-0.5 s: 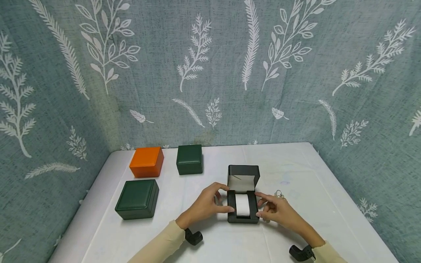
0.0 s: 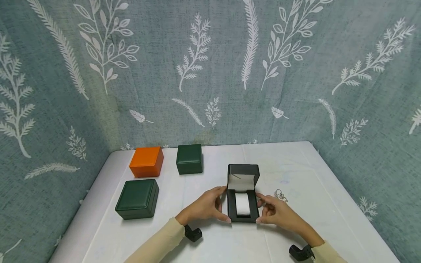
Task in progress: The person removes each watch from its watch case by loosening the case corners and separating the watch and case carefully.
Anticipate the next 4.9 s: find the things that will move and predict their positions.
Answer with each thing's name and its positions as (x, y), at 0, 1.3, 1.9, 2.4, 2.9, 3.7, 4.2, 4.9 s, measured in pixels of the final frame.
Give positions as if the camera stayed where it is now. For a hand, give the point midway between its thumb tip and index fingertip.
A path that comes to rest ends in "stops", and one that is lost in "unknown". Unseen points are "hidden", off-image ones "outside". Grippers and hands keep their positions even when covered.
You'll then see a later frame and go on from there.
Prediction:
black watch box: (243, 195) (264, 155) (267, 152) stops
left hand: (223, 201) (247, 162) (251, 159) (252, 159) (246, 166) (222, 179) (205, 189) (189, 168)
right hand: (250, 205) (269, 164) (272, 161) (273, 163) (275, 166) (260, 184) (250, 196) (240, 194)

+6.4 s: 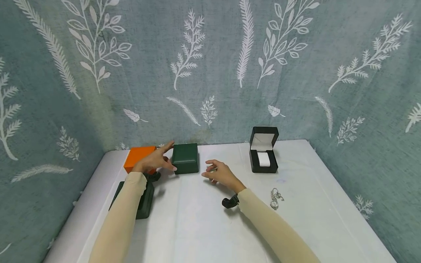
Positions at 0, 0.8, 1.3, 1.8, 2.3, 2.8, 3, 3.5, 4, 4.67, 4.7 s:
green watch box: (185, 158) (186, 159) (187, 162) (195, 167) (210, 179) (219, 192) (221, 197) (222, 205) stops
left hand: (171, 154) (170, 156) (171, 159) (178, 163) (192, 175) (202, 188) (204, 194) (205, 202) (204, 203) stops
right hand: (199, 168) (190, 166) (194, 165) (201, 171) (217, 185) (227, 197) (229, 203) (230, 212) (228, 215) (228, 202) (228, 202)

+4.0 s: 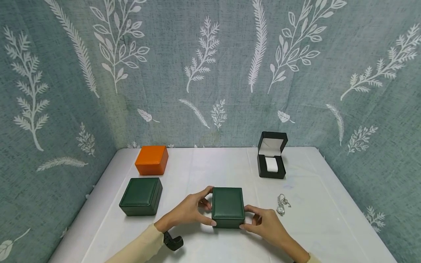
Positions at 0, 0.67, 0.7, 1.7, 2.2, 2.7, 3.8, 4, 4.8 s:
green watch box: (228, 207) (228, 207) (228, 207) (228, 206) (228, 204) (226, 201) (226, 193) stops
right hand: (235, 216) (236, 203) (235, 203) (232, 204) (232, 200) (232, 189) (236, 172) (236, 172) (233, 185)

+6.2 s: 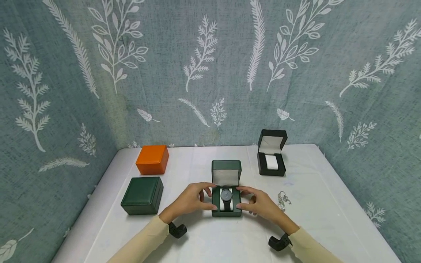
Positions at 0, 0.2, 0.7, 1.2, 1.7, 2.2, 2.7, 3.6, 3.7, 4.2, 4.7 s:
left hand: (211, 196) (214, 197) (216, 197) (216, 196) (217, 197) (218, 196) (218, 195) (218, 194) (219, 194) stops

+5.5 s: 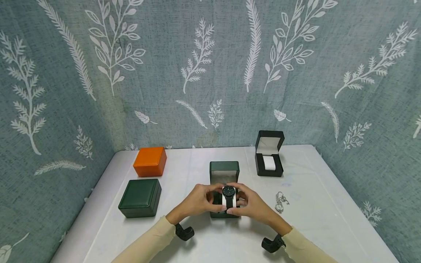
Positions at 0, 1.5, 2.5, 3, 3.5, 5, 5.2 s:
black wristwatch: (229, 194) (232, 193) (232, 193) (236, 193) (245, 192) (254, 196) (255, 198)
right hand: (222, 196) (224, 196) (225, 196) (229, 195) (237, 194) (248, 196) (248, 195)

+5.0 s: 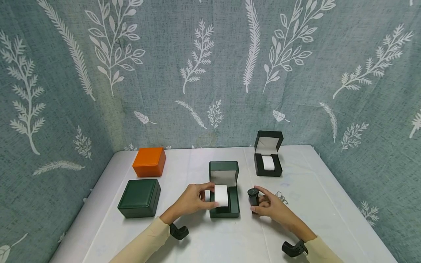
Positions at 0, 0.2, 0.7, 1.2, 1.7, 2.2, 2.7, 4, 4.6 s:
black wristwatch: (253, 196) (254, 197) (257, 198) (260, 196) stops
right hand: (247, 195) (248, 195) (249, 194) (253, 192) (255, 194) (256, 193) (247, 194) (227, 199) (227, 199)

